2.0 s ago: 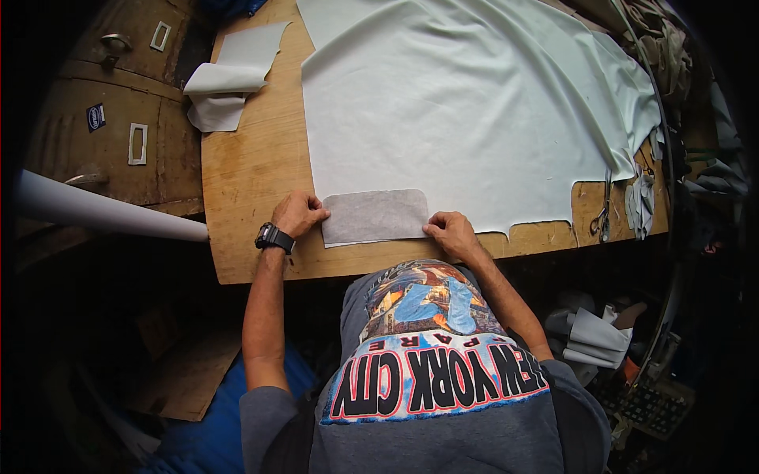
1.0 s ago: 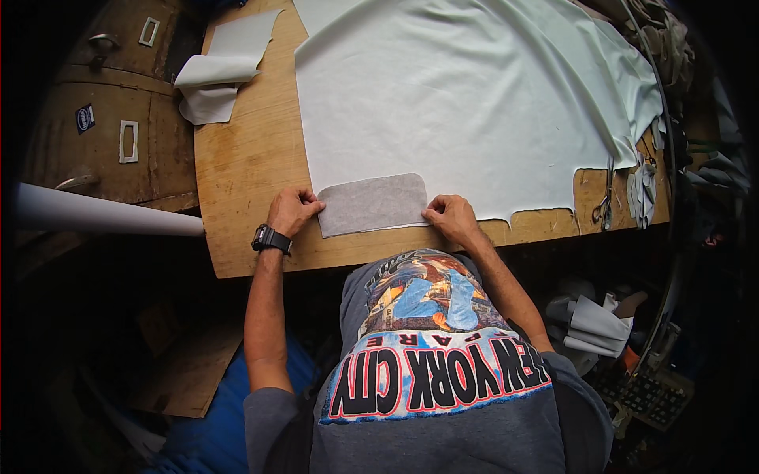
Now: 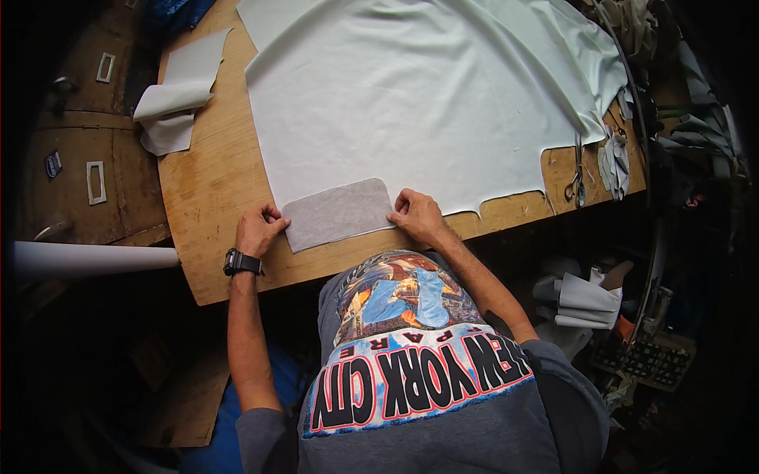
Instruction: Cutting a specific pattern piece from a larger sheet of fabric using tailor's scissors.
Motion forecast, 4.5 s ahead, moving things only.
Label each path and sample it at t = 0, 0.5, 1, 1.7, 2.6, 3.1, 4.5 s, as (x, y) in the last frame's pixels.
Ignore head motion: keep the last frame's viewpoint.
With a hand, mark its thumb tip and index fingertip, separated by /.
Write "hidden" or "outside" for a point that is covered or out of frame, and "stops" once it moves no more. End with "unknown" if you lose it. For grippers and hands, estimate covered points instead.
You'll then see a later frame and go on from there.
metal tailor's scissors: (578, 175) (578, 175) (578, 175) (578, 179) (407, 259) (407, 257) (416, 235)
left hand: (285, 221)/(277, 218) (350, 221)/(351, 201) (340, 221)/(341, 198) (354, 209)/(361, 195) (369, 208)/(378, 195) unknown
right hand: (392, 217)/(397, 208) (394, 218)/(388, 196) (527, 191)/(530, 186) (570, 194)/(572, 194) (395, 292)/(404, 299) (395, 290)/(407, 298) (407, 264)/(421, 273)

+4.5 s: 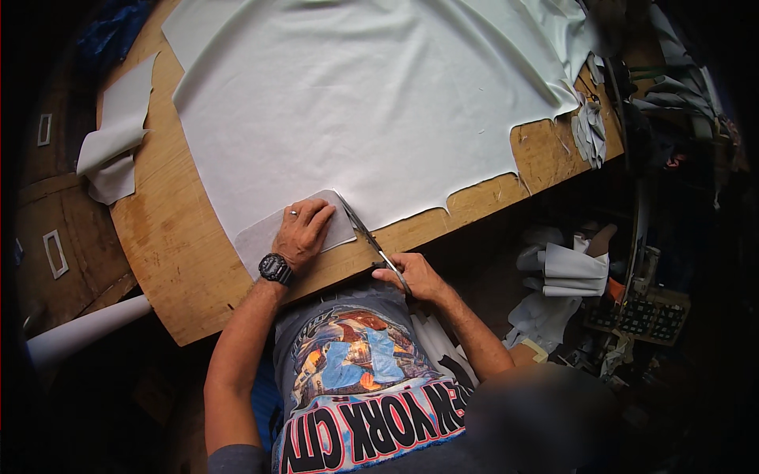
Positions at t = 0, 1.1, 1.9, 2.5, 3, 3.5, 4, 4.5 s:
metal tailor's scissors: (377, 246) (381, 233) (390, 204) (383, 191) (372, 182) (358, 179) (343, 183) (326, 188)
right hand: (374, 275)/(392, 279) (391, 263)/(411, 268) (411, 226)/(433, 219) (413, 208)/(432, 195) (408, 195)/(429, 176) (402, 194)/(414, 163) (387, 199)/(399, 168) (371, 199)/(384, 168)

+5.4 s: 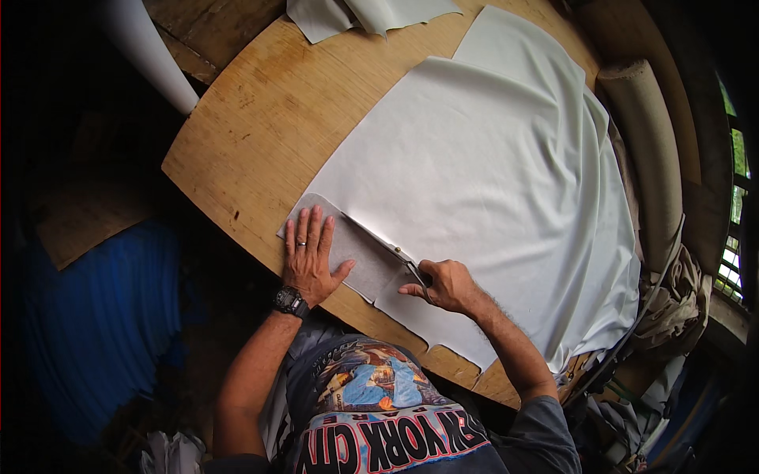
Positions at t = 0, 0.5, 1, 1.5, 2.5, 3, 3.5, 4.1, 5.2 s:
grey rounded fabric pattern piece: (342, 245) (348, 250) (352, 249) (355, 248) (357, 248) (355, 245) (356, 248) (357, 253) hidden
metal tailor's scissors: (394, 250) (381, 241) (375, 231) (379, 224) (384, 207) (380, 186) (372, 175) (370, 173) (362, 176)
right hand: (401, 293)/(429, 284) (389, 283)/(417, 274) (385, 275)/(416, 266) (397, 262)/(429, 249) (413, 239)/(437, 214) (417, 205)/(432, 179) (415, 185)/(417, 153) (413, 174)/(413, 147) (400, 171)/(395, 145)

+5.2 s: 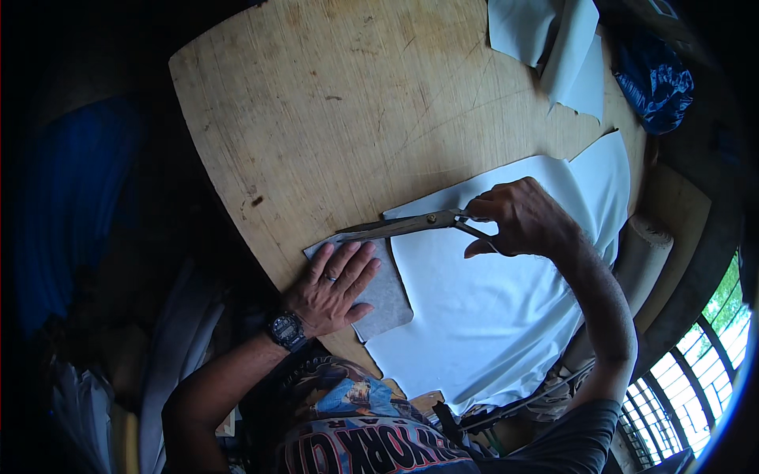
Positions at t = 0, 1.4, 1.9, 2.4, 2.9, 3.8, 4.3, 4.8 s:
grey rounded fabric pattern piece: hidden hidden (375, 292) (376, 292) (374, 291) (371, 289) (365, 281) (374, 283)
metal tailor's scissors: (427, 222) (383, 368) (378, 359) (375, 354) (375, 357) (374, 349) (355, 360) (428, 352)
right hand: (471, 248)/(481, 219) (382, 391)/(384, 387) (376, 381)/(378, 371) (372, 377)/(379, 371) (371, 376)/(378, 372) (366, 368)/(382, 360) (356, 372)/(375, 357) (387, 360)/(402, 363)

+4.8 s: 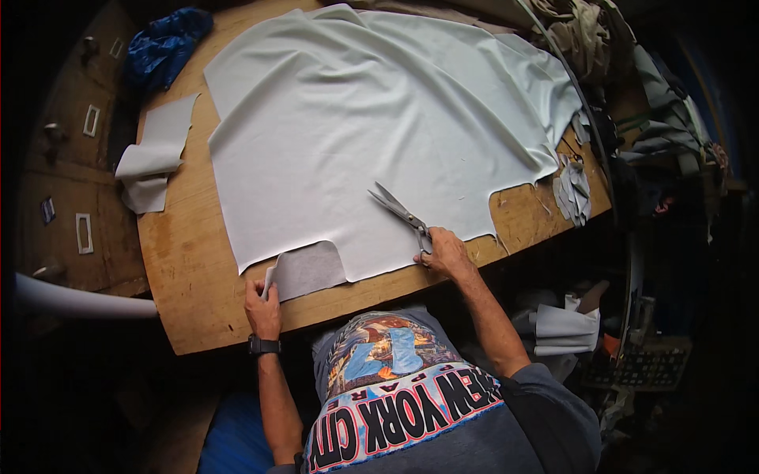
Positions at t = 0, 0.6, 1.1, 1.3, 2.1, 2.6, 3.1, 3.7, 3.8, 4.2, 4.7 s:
grey rounded fabric pattern piece: (304, 270) (412, 261) (551, 206) (551, 191) (518, 210) (538, 209) (513, 208) stops
metal tailor's scissors: (404, 216) (404, 233) stops
grey rounded fabric pattern piece: hidden (576, 180) (576, 180) (576, 180) (576, 180) (576, 180) (576, 180) (576, 180) (576, 180) (573, 185) (568, 203)
large white fabric sheet: (374, 136) (374, 136) (374, 136) (374, 136) (374, 136) (374, 136) (374, 136) (417, 110) (406, 98) (376, 140) (376, 140)
left hand: (271, 288)/(265, 292) (388, 260)/(383, 252) (341, 252)/(333, 246) (343, 253)/(329, 249) (325, 251)/(313, 252) (329, 258)/(322, 258) (333, 261)/(326, 259) (320, 259)/(311, 260) (311, 264)/(303, 264) (294, 266)/(286, 267) unknown
right hand: (416, 255)/(430, 238) (433, 258)/(428, 257) (556, 197)/(556, 193) (556, 186)/(555, 182) (524, 211)/(521, 212) (545, 209)/(539, 204) (513, 202)/(511, 205) (515, 152)/(515, 156) (527, 152)/(527, 156) (563, 185)/(568, 188) (561, 204)/(552, 198)

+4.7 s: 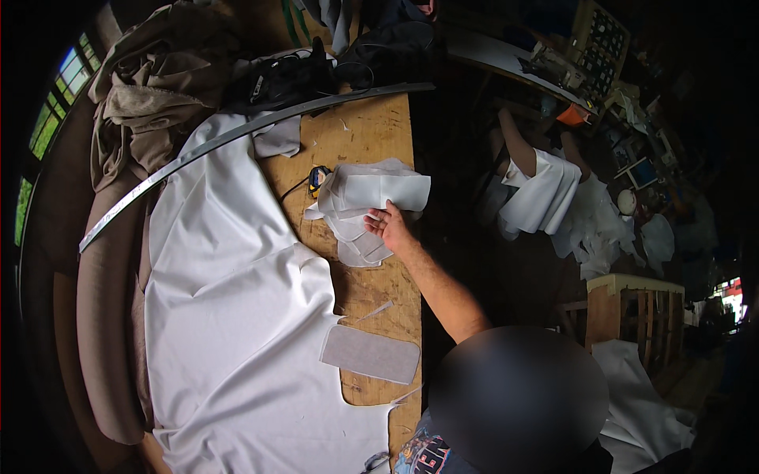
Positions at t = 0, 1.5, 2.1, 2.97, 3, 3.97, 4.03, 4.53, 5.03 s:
metal tailor's scissors: (375, 462) (375, 462) (347, 421) (387, 392) stops
grey rounded fabric pattern piece: (387, 192) outside outside outside outside outside stops
right hand: (386, 201)/(374, 209) outside (367, 417)/(351, 414) outside outside (373, 449)/(375, 441) stops

